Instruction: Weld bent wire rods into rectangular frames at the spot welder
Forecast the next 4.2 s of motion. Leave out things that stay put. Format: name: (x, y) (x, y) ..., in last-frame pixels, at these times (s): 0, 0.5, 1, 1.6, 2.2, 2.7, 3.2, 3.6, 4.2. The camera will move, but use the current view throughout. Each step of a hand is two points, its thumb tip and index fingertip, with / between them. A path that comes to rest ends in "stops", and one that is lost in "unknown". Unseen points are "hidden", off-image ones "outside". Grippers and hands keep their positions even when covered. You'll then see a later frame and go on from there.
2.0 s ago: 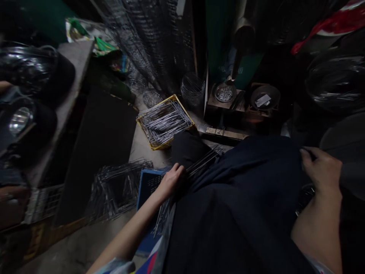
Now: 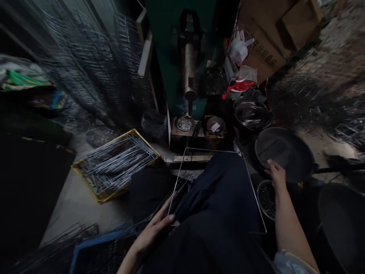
rectangular wire frame: (216, 190) (193, 174) (198, 176) (198, 172) (201, 165) (199, 161) (199, 159) (187, 117) (181, 95)
straight wire crossbar: hidden (256, 150) (202, 163) (198, 165) (201, 161) (200, 158) (200, 155) (188, 114) (180, 94)
left hand: (172, 214)/(174, 195) (159, 211)/(152, 194) (163, 212)/(156, 194) (161, 212)/(154, 192) (165, 206)/(157, 186) (166, 202)/(157, 183) (169, 203)/(158, 184) (163, 150)/(153, 134) (156, 119)/(149, 108)
right hand: (268, 161)/(268, 159) (255, 174)/(256, 156) (209, 200)/(202, 180) (208, 209)/(200, 186) (212, 202)/(201, 182) (211, 198)/(201, 179) (210, 196)/(202, 178) (198, 146)/(197, 129) (194, 116)/(195, 103)

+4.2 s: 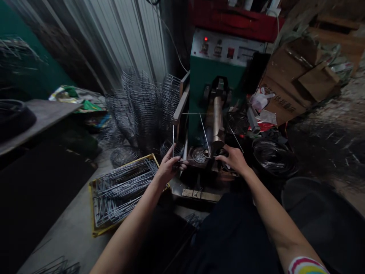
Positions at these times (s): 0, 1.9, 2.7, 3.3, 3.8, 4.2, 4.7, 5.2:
rectangular wire frame: (206, 138) (232, 198) (224, 189) (208, 174) (208, 170) (209, 168) (208, 163) (207, 163)
straight wire crossbar: (205, 135) (228, 199) (222, 188) hidden hidden hidden hidden hidden
short metal pin: hidden hidden (281, 221) (211, 176) (209, 171) (211, 167) (210, 162) (209, 160)
left hand: (181, 159)/(175, 145) (211, 196)/(209, 199) (205, 193)/(203, 197) (191, 189)/(192, 194) (191, 186)/(191, 193) (192, 184)/(193, 189) (192, 179)/(193, 184) (192, 177)/(192, 184)
right hand: (216, 158)/(218, 145) outside/(304, 273) (288, 225)/(283, 221) (213, 176)/(213, 181) (210, 172)/(210, 176) (212, 168)/(212, 172) (211, 164)/(213, 170) (211, 163)/(212, 168)

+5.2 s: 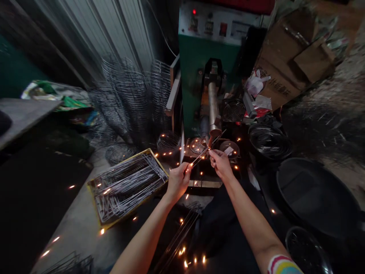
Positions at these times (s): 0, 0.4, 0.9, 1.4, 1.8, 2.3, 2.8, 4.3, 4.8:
rectangular wire frame: (205, 152) (210, 150) (210, 152) (211, 149) (207, 154) (113, 177) hidden hidden hidden
rectangular wire frame: hidden hidden hidden hidden hidden hidden hidden (175, 198) (220, 197)
left hand: (191, 167)/(192, 173) (196, 159)/(197, 164) (195, 156)/(194, 162) (195, 155)/(192, 163) (196, 156)/(195, 164) (86, 195)/(90, 196) (97, 205)/(93, 205) (174, 205)/(171, 207) (132, 253)/(141, 233)
right hand: (209, 152)/(210, 156) (215, 148)/(216, 154) (215, 148)/(215, 154) (215, 147)/(215, 154) (221, 169)/(221, 175) (216, 209)/(216, 211) (212, 216)/(211, 217) unknown

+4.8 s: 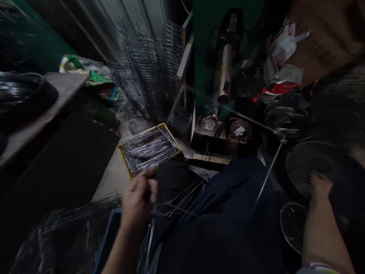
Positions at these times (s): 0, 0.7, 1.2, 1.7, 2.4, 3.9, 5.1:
rectangular wire frame: (220, 158) (198, 183) (212, 172) (214, 173) (218, 173) (216, 170) (218, 165)
straight wire crossbar: hidden (305, 169) (229, 169) (216, 170) (226, 171) (205, 168) (220, 163)
left hand: (147, 181)/(154, 174) (160, 210)/(156, 191) (177, 198)/(171, 180) (178, 199)/(172, 182) (182, 198)/(176, 180) (184, 198)/(176, 178) (183, 196)/(175, 176)

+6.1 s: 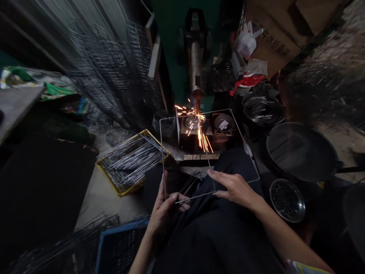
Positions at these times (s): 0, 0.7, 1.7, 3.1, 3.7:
rectangular wire frame: (204, 155) (188, 104) (187, 91) (216, 138) (214, 138)
straight wire crossbar: (208, 156) (189, 101) (187, 89) (223, 130) (215, 140)
left hand: (178, 192)/(168, 174) (171, 129)/(162, 118) (168, 117)/(160, 107) (192, 138)/(188, 141) (198, 140)/(197, 143)
right hand: (215, 192)/(207, 169) (203, 123)/(207, 115) (219, 98)/(222, 95) (280, 193)/(278, 192) (275, 194)/(274, 193)

